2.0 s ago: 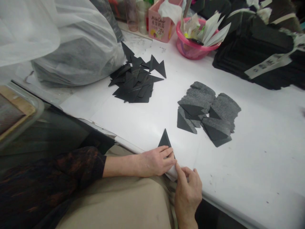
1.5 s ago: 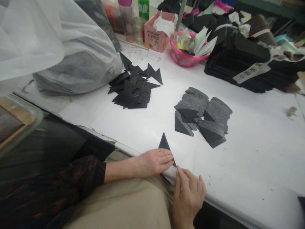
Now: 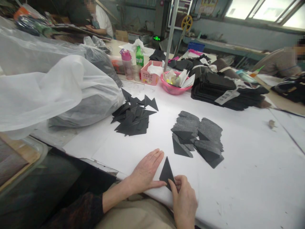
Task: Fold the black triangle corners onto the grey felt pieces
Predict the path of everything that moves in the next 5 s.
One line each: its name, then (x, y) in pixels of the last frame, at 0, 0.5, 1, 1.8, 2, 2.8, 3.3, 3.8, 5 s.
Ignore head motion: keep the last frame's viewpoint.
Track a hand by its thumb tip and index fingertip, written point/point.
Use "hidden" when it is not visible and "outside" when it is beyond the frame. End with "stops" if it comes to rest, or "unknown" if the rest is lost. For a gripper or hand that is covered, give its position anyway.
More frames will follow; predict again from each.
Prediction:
black triangle piece with grey felt edge: (167, 172) (164, 178) (162, 175) hidden hidden hidden hidden hidden hidden
black triangle piece with grey felt edge: (180, 148) (180, 148) (180, 148) (180, 146) (179, 146) (172, 182) (169, 180) (167, 181) (167, 183)
left hand: (164, 184)/(165, 155) (169, 169)/(167, 156) (160, 153)/(162, 162) (150, 153)/(149, 152) (154, 158)/(155, 157) (164, 179)/(167, 178) (165, 173)/(167, 172) (165, 170)/(167, 167) (164, 170)/(168, 166)
right hand: (171, 179)/(175, 181) (169, 182)/(168, 184) (175, 185)/(172, 193) (183, 150)/(187, 149) (180, 150)/(184, 150) (177, 187)/(179, 178) (171, 176)/(172, 173) (172, 179)/(171, 171) (173, 181)/(168, 171)

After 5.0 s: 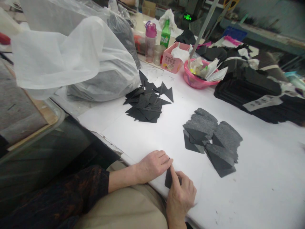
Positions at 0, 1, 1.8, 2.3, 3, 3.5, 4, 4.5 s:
left hand: (168, 164)/(173, 161) (168, 164)/(169, 163) (167, 163)/(166, 165) (167, 164)/(170, 160) (165, 166)/(171, 162) (165, 167)/(171, 163) (164, 169)/(172, 165) (169, 168)/(172, 166)

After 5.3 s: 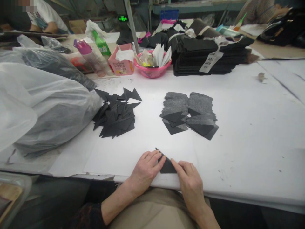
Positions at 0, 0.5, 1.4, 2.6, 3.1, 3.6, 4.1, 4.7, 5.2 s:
black triangle piece with grey felt edge: (166, 165) (167, 165) (168, 166) (166, 160) (165, 158) (165, 158) (165, 158) (163, 157) (167, 164)
left hand: (159, 164)/(166, 158) (160, 164)/(167, 159) (165, 169)/(171, 162) (172, 174)/(178, 167) (174, 176)/(180, 169) (174, 177)/(181, 170) (175, 177)/(182, 171) (172, 175)/(176, 167) (161, 167)/(162, 152)
right hand: (178, 170)/(172, 160) (178, 172)/(173, 164) (183, 175)/(178, 168) (187, 177)/(182, 173) (188, 178)/(184, 174) (188, 179)/(185, 174) (189, 180)/(185, 173) (179, 175)/(177, 165) (185, 181)/(182, 169)

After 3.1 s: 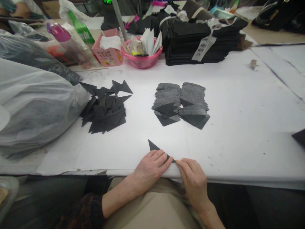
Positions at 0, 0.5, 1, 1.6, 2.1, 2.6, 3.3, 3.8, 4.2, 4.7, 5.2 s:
black triangle piece with grey felt edge: (157, 149) (158, 149) (157, 149) (156, 149) (159, 155) (157, 153) (155, 151) (156, 154) (158, 154) (128, 126) hidden
left hand: (166, 165)/(172, 159) (166, 166)/(173, 159) (167, 167)/(174, 160) (164, 165)/(168, 157) (154, 158)/(154, 143) (153, 158)/(148, 143) (152, 157)/(147, 147) (150, 143)/(149, 141) (148, 142)/(150, 146) (113, 124)/(115, 127) (121, 136)/(123, 133)
right hand: (180, 166)/(176, 163) (180, 167)/(176, 162) (181, 167)/(177, 162) (171, 164)/(169, 155) (177, 169)/(174, 158) (174, 164)/(174, 159) (160, 151)/(163, 152) (160, 153)/(164, 156) (167, 152)/(167, 156) (173, 139)/(174, 144) (167, 109)/(165, 102)

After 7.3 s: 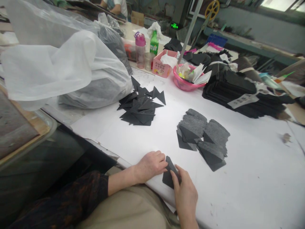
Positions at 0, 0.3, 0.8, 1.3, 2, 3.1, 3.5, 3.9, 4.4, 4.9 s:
left hand: (167, 169)/(163, 167) (166, 162)/(170, 159) (165, 161)/(167, 161) (165, 162)/(166, 161) (165, 163)/(165, 162) (165, 166)/(169, 162) (165, 167)/(170, 163) (167, 167)/(170, 164) (167, 170)/(170, 167) (169, 173)/(171, 170)
right hand: (175, 172)/(176, 167) (172, 172)/(172, 167) (174, 174)/(170, 164) (174, 175)/(169, 164) (174, 174)/(170, 164) (175, 178)/(174, 171) (177, 182)/(173, 171) (176, 180)/(172, 169) (176, 182)/(175, 175) (179, 189)/(176, 177)

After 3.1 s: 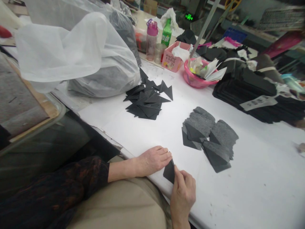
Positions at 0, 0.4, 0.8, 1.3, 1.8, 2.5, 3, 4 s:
black triangle piece with grey felt edge: (170, 171) (170, 172) (170, 172) (171, 171) (172, 172) (173, 173) (173, 170) (171, 162)
left hand: (168, 162)/(172, 158) (168, 162)/(173, 159) (169, 162)/(173, 160) (170, 165)/(173, 163) (171, 168)/(173, 166) (174, 174)/(175, 172) (175, 178)/(177, 176) (176, 185)/(179, 183)
right hand: (176, 174)/(176, 167) (178, 178)/(175, 167) (177, 176)/(175, 166) (177, 179)/(177, 171) (180, 185)/(177, 173) (182, 191)/(180, 181) (183, 193)/(181, 185) (183, 195)/(184, 190)

